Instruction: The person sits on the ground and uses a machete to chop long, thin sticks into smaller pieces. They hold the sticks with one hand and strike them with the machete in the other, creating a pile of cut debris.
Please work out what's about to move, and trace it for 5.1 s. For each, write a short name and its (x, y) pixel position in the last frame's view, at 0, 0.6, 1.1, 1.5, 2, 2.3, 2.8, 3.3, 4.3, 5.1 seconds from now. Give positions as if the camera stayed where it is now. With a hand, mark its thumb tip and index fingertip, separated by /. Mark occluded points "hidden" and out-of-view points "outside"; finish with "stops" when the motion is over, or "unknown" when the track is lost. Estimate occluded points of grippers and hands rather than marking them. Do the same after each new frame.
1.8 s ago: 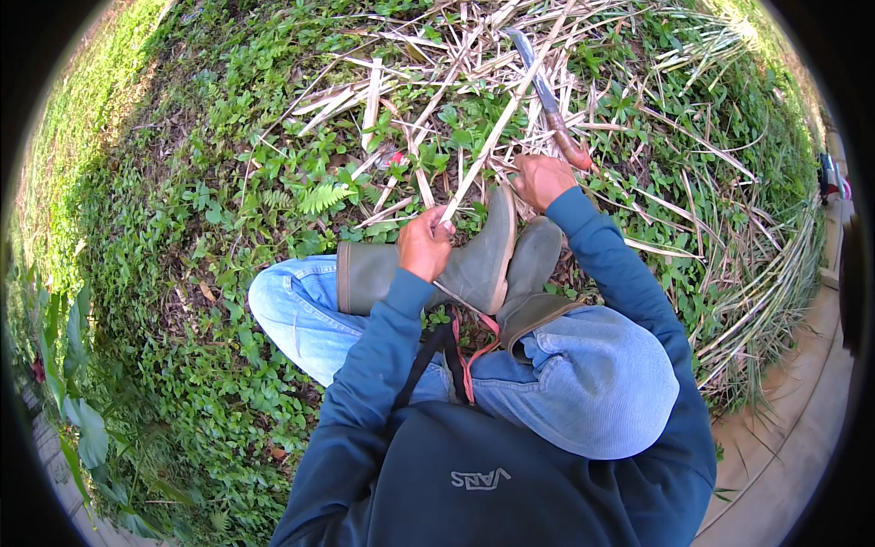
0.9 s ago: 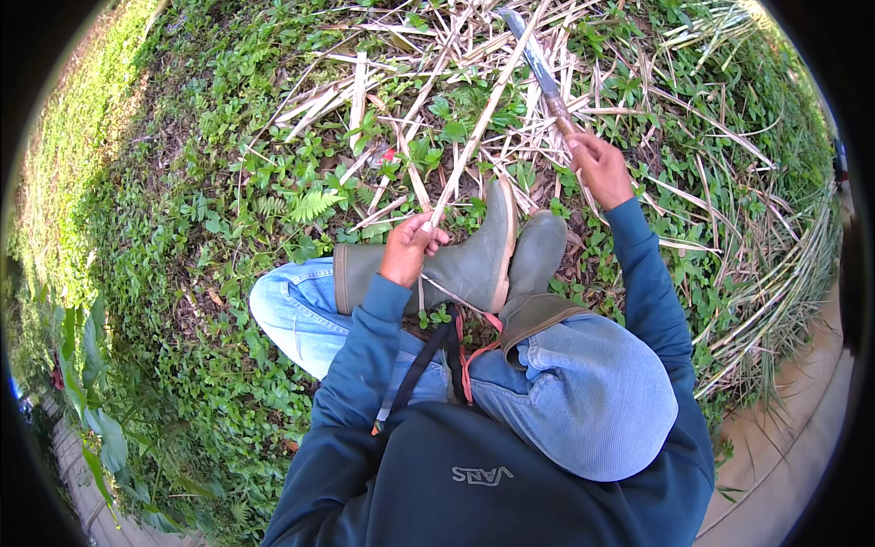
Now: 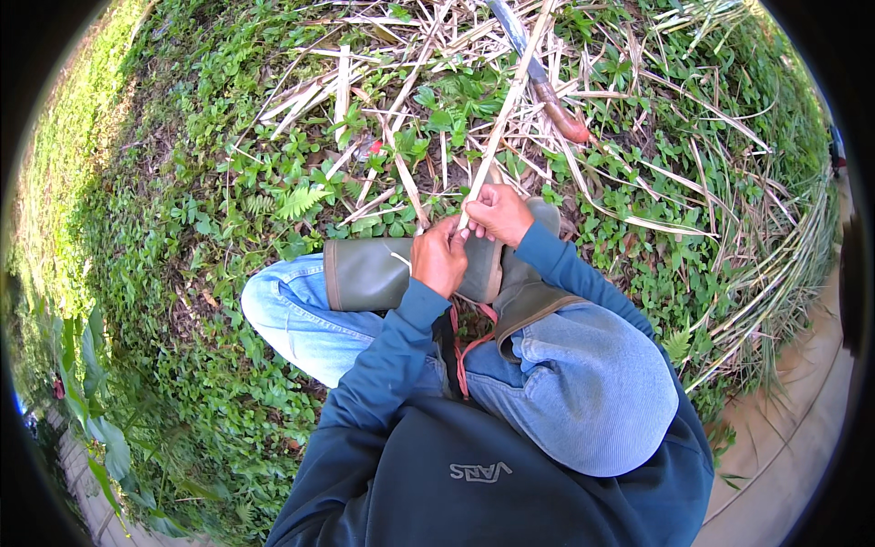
long thin pale cane stick: (503, 115) (492, 124) (500, 123) (504, 126) (510, 134) (522, 139) (498, 139) (503, 139) (521, 143) (499, 148)
left hand: (459, 230)/(459, 222) (442, 240)/(452, 234) (453, 237)/(463, 231) (459, 241)/(471, 236) (456, 244)/(470, 245) (468, 247)/(480, 250) (457, 228)/(471, 227) (467, 233)/(477, 237) (482, 235)/(484, 247) (465, 221)/(484, 233)
right hand: (466, 206)/(469, 212) (518, 187)/(524, 186) (460, 211)/(462, 222) (469, 219)/(469, 224) (560, 138)/(566, 142) (587, 111)/(589, 117) (476, 190)/(470, 198) (481, 200)/(480, 213) (555, 127)/(562, 130) (485, 175)/(483, 187)

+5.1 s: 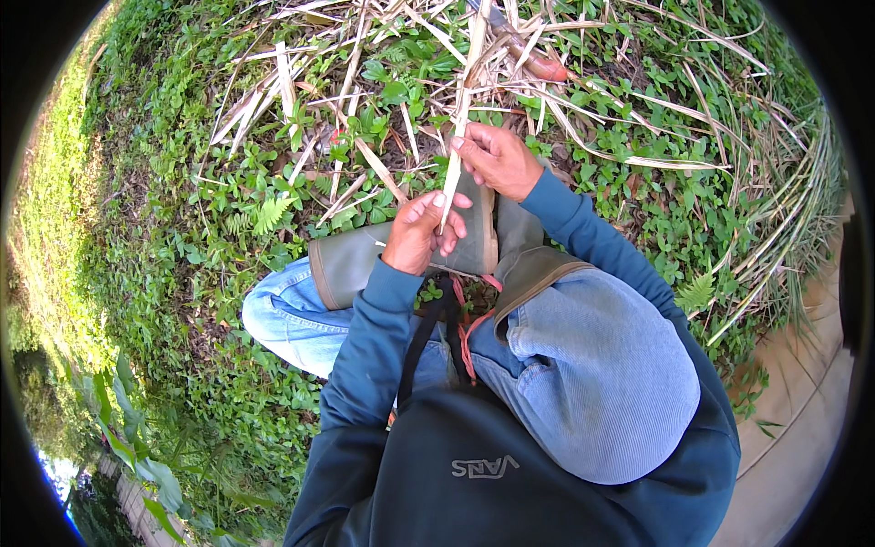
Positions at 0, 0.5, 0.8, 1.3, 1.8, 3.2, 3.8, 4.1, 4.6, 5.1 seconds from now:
machete with a brown wooden handle: (498, 22) (498, 22) (498, 22) (498, 22) (509, 22) (456, 152) (491, 95) (512, 47) (446, 132) (448, 147)
long thin pale cane stick: (463, 109) (474, 112) (479, 111) (423, 99) (427, 101) (437, 83) (441, 75) (439, 65) (427, 72) (428, 71)
left hand: (442, 198)/(467, 205) (452, 206)/(474, 217) (453, 205)/(472, 216) (392, 198)/(412, 198) (403, 199)/(422, 186) (412, 205)/(426, 206) (410, 220)/(423, 223) (402, 221)/(414, 231) stops
right hand: (453, 143)/(456, 155) (467, 163)/(477, 174) (482, 146)/(494, 147) (565, 60)/(574, 35) (534, 61)/(553, 37) (534, 177)/(540, 158) (558, 133)/(568, 123) (570, 89)/(581, 83) (540, 151)/(545, 133) (542, 155)/(544, 132)

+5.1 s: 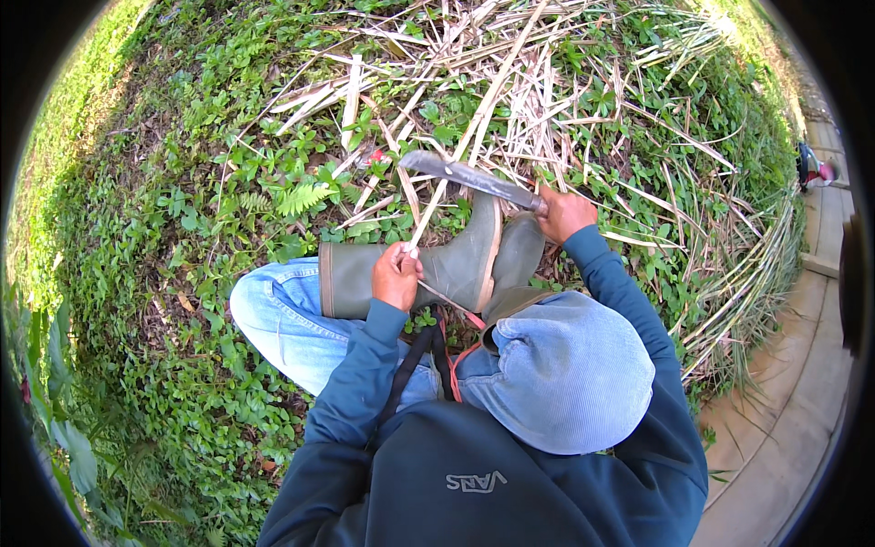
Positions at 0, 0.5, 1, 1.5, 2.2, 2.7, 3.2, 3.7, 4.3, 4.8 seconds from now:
machete with a brown wooden handle: (489, 185) (479, 198) (521, 156) (480, 208) (492, 200) (512, 139) (483, 204) (534, 117) (487, 181) (496, 150)
left hand: (413, 251)/(417, 254) (408, 252)/(409, 253) (411, 259)/(410, 259) (403, 255)/(397, 256) (395, 264)/(394, 265) (392, 268)/(398, 271) (384, 273)/(392, 283) (383, 276)/(388, 282) (380, 281)/(384, 283) (387, 260)/(395, 271)
right hand: (540, 217)/(546, 199) (532, 224)/(536, 211) (548, 204)/(559, 193) (537, 230)/(543, 215) (548, 205)/(552, 192) (540, 190)/(551, 179) (538, 213)/(536, 195) (549, 163)/(558, 152) (537, 197)/(541, 181) (516, 205)/(526, 196)

